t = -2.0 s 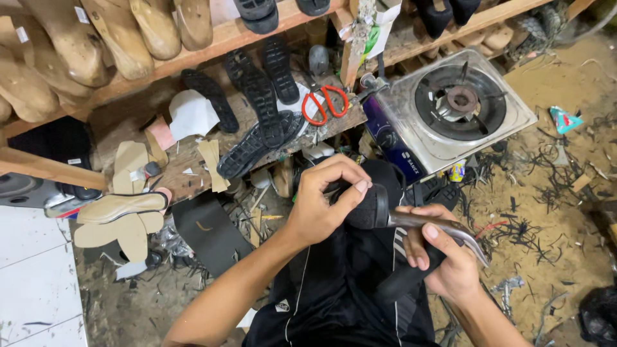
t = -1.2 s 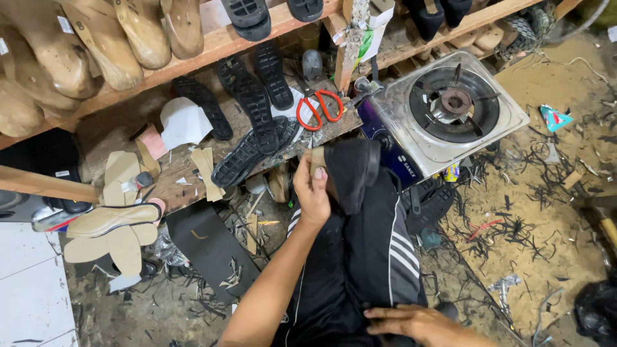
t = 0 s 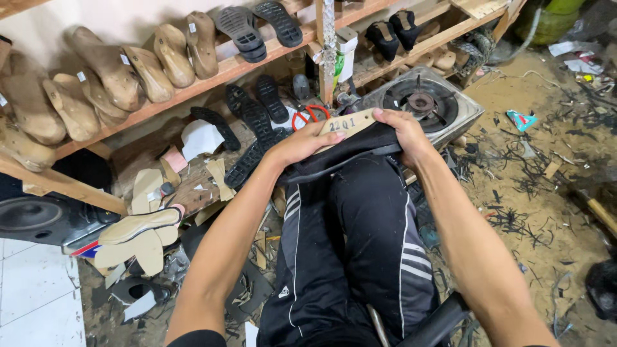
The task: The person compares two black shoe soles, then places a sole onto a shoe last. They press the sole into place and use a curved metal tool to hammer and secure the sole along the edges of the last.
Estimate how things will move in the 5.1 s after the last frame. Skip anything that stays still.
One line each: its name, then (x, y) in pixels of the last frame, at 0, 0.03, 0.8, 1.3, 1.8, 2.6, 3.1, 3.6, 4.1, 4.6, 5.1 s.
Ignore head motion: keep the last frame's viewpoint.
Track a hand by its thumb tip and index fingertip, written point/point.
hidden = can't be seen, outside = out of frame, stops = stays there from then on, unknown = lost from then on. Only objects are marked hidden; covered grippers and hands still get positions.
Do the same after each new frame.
black shoe on wooden last: (347, 145) (347, 146) (347, 251) (350, 247) (348, 236) (344, 225) (344, 189) (340, 184) (341, 234) (357, 241) (357, 237)
curved metal hammer with black handle: (424, 333) (424, 333) (425, 315) (409, 220) (404, 219) (404, 211) (403, 226) (397, 200) (411, 246) (433, 277) (427, 266)
left hand: (346, 134)/(351, 125) (344, 134)/(348, 124) (341, 241)/(338, 206) (352, 218)/(355, 213) (355, 219)/(359, 212) (336, 200)/(341, 201) (341, 185)/(332, 191) (341, 192)/(330, 196) (319, 223)/(313, 213) (354, 251)/(362, 244) (359, 253)/(362, 242)
right hand: (372, 107)/(362, 115) (372, 106)/(360, 111) (432, 321)/(429, 314) (403, 216)/(392, 214) (396, 221)/(387, 221) (399, 210)/(388, 206) (408, 230)/(394, 218) (399, 202)/(381, 196) (407, 248)/(392, 246) (418, 271)/(405, 271) (410, 266)/(402, 264)

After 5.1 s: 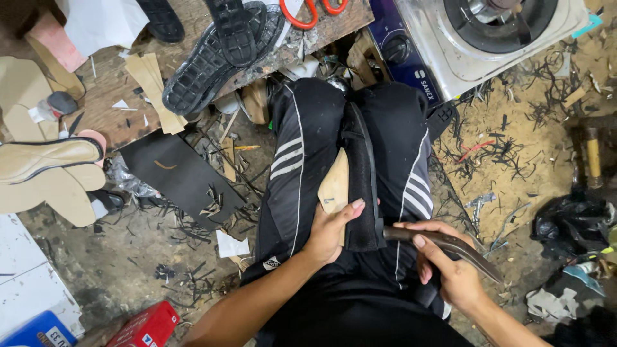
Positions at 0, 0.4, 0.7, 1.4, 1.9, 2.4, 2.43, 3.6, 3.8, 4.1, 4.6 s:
black shoe on wooden last: (357, 183) (359, 186) (361, 189) (360, 185) (360, 188) (361, 187) (362, 186) (361, 206) stops
curved metal hammer with black handle: (442, 247) (444, 240) (448, 229) (432, 218) (431, 193) (432, 174) (432, 174) (431, 190) (444, 179) (440, 172) (431, 124)
left hand: (358, 206)/(361, 188) (358, 211)/(359, 191) (359, 215)/(355, 193) (360, 212)/(357, 194) (360, 211)/(357, 193) (361, 209)/(358, 193) (362, 210)/(359, 193) (364, 231)/(356, 207) (366, 233)/(359, 208) (368, 229)/(361, 207) (365, 229)/(355, 201)
right hand: (419, 239)/(408, 230) (417, 235)/(409, 226) (411, 230)/(401, 220) (408, 204)/(399, 197) (409, 185)/(400, 178) (406, 165)/(401, 158) (406, 164)/(401, 157) (417, 177)/(402, 170) (404, 181)/(397, 170) (404, 168)/(398, 161) (383, 139)/(382, 135)

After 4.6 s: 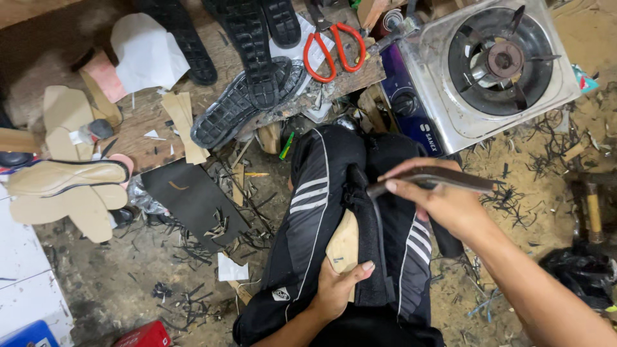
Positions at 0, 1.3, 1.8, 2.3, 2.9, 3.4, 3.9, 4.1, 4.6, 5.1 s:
black shoe on wooden last: (366, 241) (361, 221) (366, 162) (370, 161) (362, 157) (354, 156) (326, 151) (323, 146) (363, 150) (363, 152)
curved metal hammer with black handle: (434, 179) (454, 253) (474, 214) (475, 213) (451, 197) (431, 187) (398, 173) (390, 153) outside (524, 279)
left hand: (366, 268)/(358, 239) (327, 216)/(332, 183) (328, 145)/(314, 123) (336, 149)/(321, 128) (337, 151)/(317, 129) (334, 154)/(313, 134) (334, 151)/(314, 132) (331, 142)/(312, 124) (321, 138)/(305, 119) (318, 138)/(302, 118)
right hand: (389, 188)/(388, 183) (430, 243)/(424, 227) (442, 200)/(443, 183) (438, 199)/(431, 178) (407, 185)/(397, 165) (383, 179)/(378, 160) (353, 169)/(347, 150) (352, 160)/(361, 140) outside/(571, 312) (453, 241)/(437, 227)

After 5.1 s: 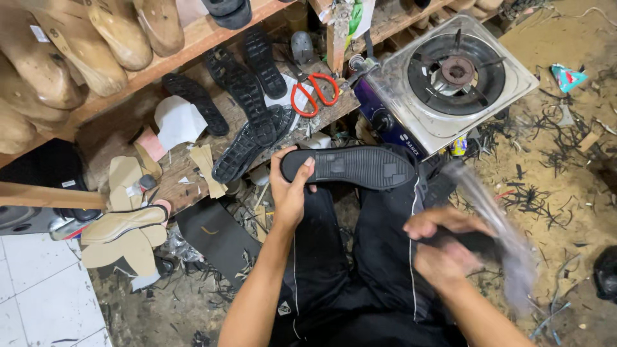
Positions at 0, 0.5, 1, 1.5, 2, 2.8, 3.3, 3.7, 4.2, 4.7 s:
curved metal hammer with black handle: (490, 236) (403, 198) (459, 199) (418, 226) (417, 175) (502, 222) (489, 231) (418, 199) (418, 188) (427, 226)
left hand: (309, 162)/(295, 150) (310, 162)/(295, 150) (313, 164)/(298, 150) (313, 163)/(298, 150) (313, 162)/(299, 148) (311, 162)/(297, 149) (310, 160)/(294, 146) (312, 163)/(295, 150) (313, 170)/(296, 157) (281, 165)/(300, 160)
right hand: (420, 215)/(411, 210) (380, 210)/(390, 216) (426, 209)/(424, 216) (393, 227)/(388, 209) (406, 199)/(409, 185) (457, 223)/(446, 223) (448, 215)/(442, 225) (418, 212)/(413, 211) (401, 210)/(402, 210) (390, 226)/(385, 220)

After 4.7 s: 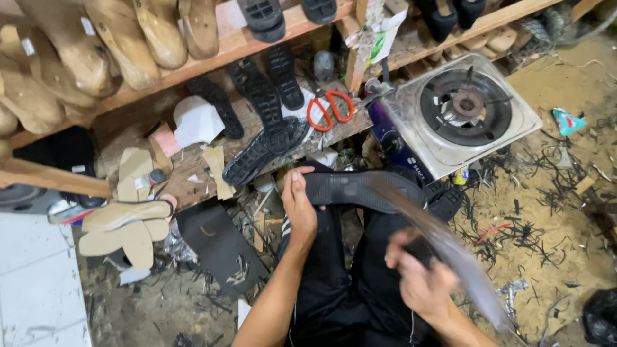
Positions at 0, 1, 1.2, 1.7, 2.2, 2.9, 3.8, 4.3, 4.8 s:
black shoe on wooden last: (359, 190) (361, 193) (362, 190) (361, 194) (360, 210) (349, 205) (357, 207) (361, 204) (358, 201)
curved metal hammer with black handle: (439, 246) (461, 284) (347, 209) (374, 236) (401, 340) stops
left hand: (293, 174)/(312, 171) (287, 178)/(312, 170) (283, 173)/(313, 168) (289, 172)/(312, 170) (282, 181)/(324, 180) (299, 232)/(333, 149) (347, 214)/(349, 204) (348, 206)/(354, 199) (345, 206)/(353, 198)
right hand: (397, 244)/(392, 238) (420, 290)/(402, 254) (340, 224)/(345, 212) (367, 256)/(373, 243) (434, 261)/(448, 247) (365, 239)/(382, 194) (401, 245)/(402, 237) (396, 244)/(409, 223) (392, 241)/(416, 218)

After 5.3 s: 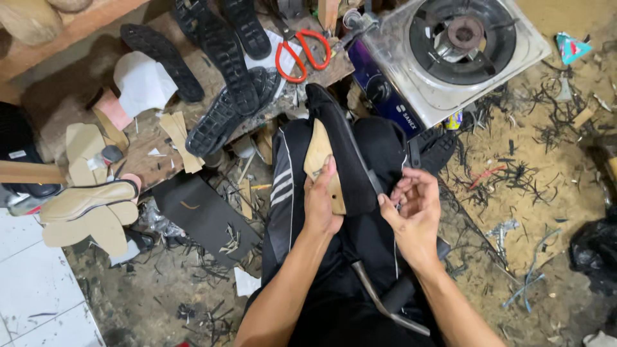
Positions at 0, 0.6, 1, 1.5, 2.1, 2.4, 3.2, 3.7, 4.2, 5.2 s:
black shoe on wooden last: (342, 156) (340, 156) (341, 154) (339, 154) (342, 159) (344, 169) (348, 164) (354, 170) (346, 173) (387, 171)
left hand: (329, 162)/(333, 150) (330, 161)/(336, 148) (331, 162)/(333, 148) (331, 160)/(336, 149) (326, 157)/(342, 150) (324, 161)/(348, 156) (340, 190)/(335, 174) (348, 200)/(331, 163) (333, 189)/(331, 164) (332, 207)/(332, 165)
right hand: (376, 194)/(401, 168) (376, 189)/(402, 164) (376, 190)/(400, 165) (374, 183)/(398, 161) (423, 164)/(426, 144) (412, 199)/(427, 178) (415, 206)/(419, 187) (411, 206)/(423, 189) (396, 216)/(415, 197) (411, 190)/(389, 171)

